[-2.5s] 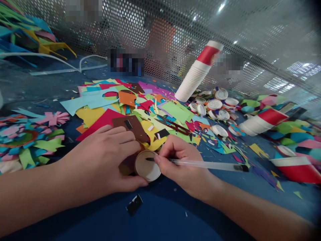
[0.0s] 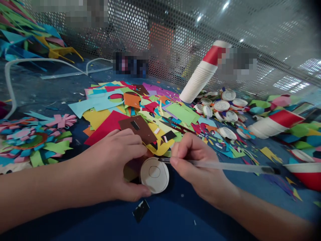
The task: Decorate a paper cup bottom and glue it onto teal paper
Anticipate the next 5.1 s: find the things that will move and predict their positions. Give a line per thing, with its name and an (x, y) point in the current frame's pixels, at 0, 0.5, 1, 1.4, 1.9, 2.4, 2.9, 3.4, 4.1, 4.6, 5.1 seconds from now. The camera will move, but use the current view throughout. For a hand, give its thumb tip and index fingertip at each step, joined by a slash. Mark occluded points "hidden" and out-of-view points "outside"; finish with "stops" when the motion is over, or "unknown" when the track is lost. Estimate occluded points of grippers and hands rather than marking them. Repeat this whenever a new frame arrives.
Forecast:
white paper cup bottom: (154, 175) (155, 176) (156, 175) (157, 174) (148, 170) (151, 175) (153, 179) (154, 180) (154, 180) (154, 179) (147, 172)
clear pen with black tip: (218, 165) (207, 165) (224, 170) (225, 174) (220, 181) (219, 174) (212, 171) (208, 170) (219, 171) (220, 189) (206, 195)
left hand: (148, 185)/(144, 165) (149, 188)/(147, 166) (149, 189)/(149, 164) (152, 192)/(144, 166) (157, 213)/(140, 156) (152, 204)/(154, 152) (163, 217)/(153, 161) (158, 216)/(152, 162) (157, 216)/(152, 162) (162, 213)/(151, 167) (152, 210)/(156, 153)
right hand: (171, 160)/(184, 160) (162, 160)/(174, 162) (175, 163)/(185, 165) (173, 159)/(180, 164) (172, 148)/(177, 149) (167, 168)/(179, 168) (159, 164)/(172, 167) (158, 164)/(171, 169) (172, 166)/(184, 172) (170, 162)/(178, 171) (173, 172)/(169, 171)

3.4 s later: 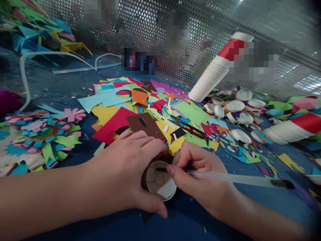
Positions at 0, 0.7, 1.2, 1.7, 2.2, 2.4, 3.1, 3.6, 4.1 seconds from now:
white paper cup bottom: (161, 181) (161, 180) (162, 180) (155, 172) (154, 190) (160, 193) stops
clear pen with black tip: (225, 177) (239, 179) (239, 199) (224, 205) (232, 154) (239, 176) (226, 180) (232, 184) (226, 203)
left hand: (165, 219)/(160, 162) (164, 219)/(160, 162) (170, 216)/(158, 167) (160, 213)/(165, 153) (146, 223)/(168, 162) (142, 201)/(170, 167) (149, 205)/(170, 143) (148, 203)/(171, 145) (149, 209)/(171, 145)
right hand: (167, 165)/(181, 171) (182, 169)/(195, 176) (179, 164)/(189, 175) (184, 176)/(181, 174) (183, 165)/(189, 165) (172, 169)/(185, 179) (165, 174)/(180, 187) (173, 181)/(190, 193) (177, 177)/(185, 192)

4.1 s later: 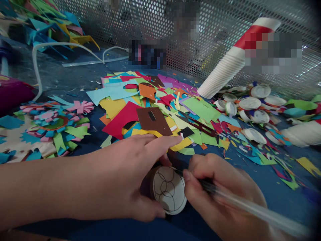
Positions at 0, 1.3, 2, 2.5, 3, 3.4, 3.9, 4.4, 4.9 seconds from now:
clear pen with black tip: (243, 206) (242, 185) (248, 190) (248, 197) (244, 187) (245, 187) (242, 213) (257, 195) (244, 179)
left hand: (157, 204)/(181, 141) (159, 215)/(181, 162) (161, 219)/(182, 163) (162, 221)/(183, 151) (162, 216)/(180, 167) (160, 217)/(181, 166) (162, 217)/(186, 153) (169, 227)/(164, 164) (158, 207)/(172, 166)
right hand: (186, 175)/(195, 189) (173, 171)/(185, 181) (175, 180)/(188, 189) (174, 182)/(192, 194) (176, 179)/(192, 190) (180, 184)/(194, 191) (188, 185)/(196, 196) (196, 169)/(208, 181) (178, 170)/(189, 175)

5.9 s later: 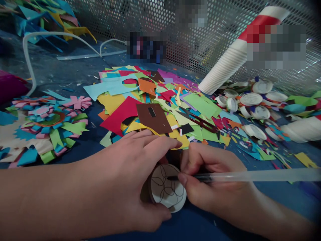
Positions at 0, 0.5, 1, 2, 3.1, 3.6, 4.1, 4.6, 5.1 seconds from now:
white paper cup bottom: (168, 188) (168, 188) (168, 188) (170, 170) (181, 136) (204, 159) (200, 150) (178, 147) (186, 147)
clear pen with black tip: (243, 176) (247, 177) (247, 189) hidden (218, 199) stops
left hand: (161, 194)/(175, 159) (164, 198)/(177, 148) (161, 195)/(178, 150) (163, 178)/(180, 135) (175, 151)/(196, 114) (167, 148)/(183, 117) (171, 167)/(187, 130) (175, 161)/(183, 124) (178, 158)/(182, 131)
right hand: (179, 174)/(196, 182) (187, 172)/(200, 182) (189, 171)/(202, 183) unknown

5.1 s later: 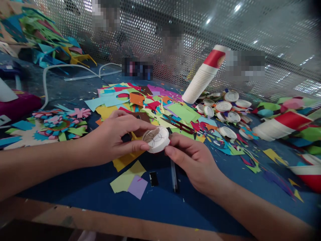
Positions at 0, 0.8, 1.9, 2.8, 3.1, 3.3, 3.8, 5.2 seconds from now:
white paper cup bottom: (156, 139) (155, 143) (153, 143) (155, 145) (153, 146) (154, 145) (154, 146) (142, 117)
left hand: (150, 146)/(156, 130) (149, 151)/(160, 129) (145, 146)/(160, 134) (147, 147)/(160, 135) (144, 146)/(159, 137) (149, 149)/(157, 137) (144, 145)/(158, 145) (139, 127)/(139, 86)
right hand: (164, 147)/(166, 155) (158, 152)/(164, 161) (154, 152)/(153, 159) (151, 152)/(154, 159) (151, 153)/(159, 161) (152, 152)/(161, 163) (151, 152)/(156, 158) (185, 130)/(178, 132)

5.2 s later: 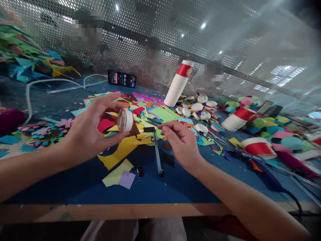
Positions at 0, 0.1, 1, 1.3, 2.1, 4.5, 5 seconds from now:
white paper cup bottom: (125, 120) (124, 120) (191, 148) (189, 149) (191, 147) stops
dark blue hot glue gun: (260, 169) (260, 169) (260, 169) (260, 169) (260, 169) hidden (290, 161)
left hand: (126, 129)/(123, 97) (124, 126)/(121, 94) (136, 155)/(141, 152) (142, 151)/(145, 149) (147, 150)/(136, 148) (147, 150)/(142, 152) (145, 146)/(149, 142)
right hand: (161, 128)/(157, 130) (165, 124)/(161, 126) (193, 139)/(203, 150) (186, 143)/(186, 144) (171, 165)/(172, 159) unknown

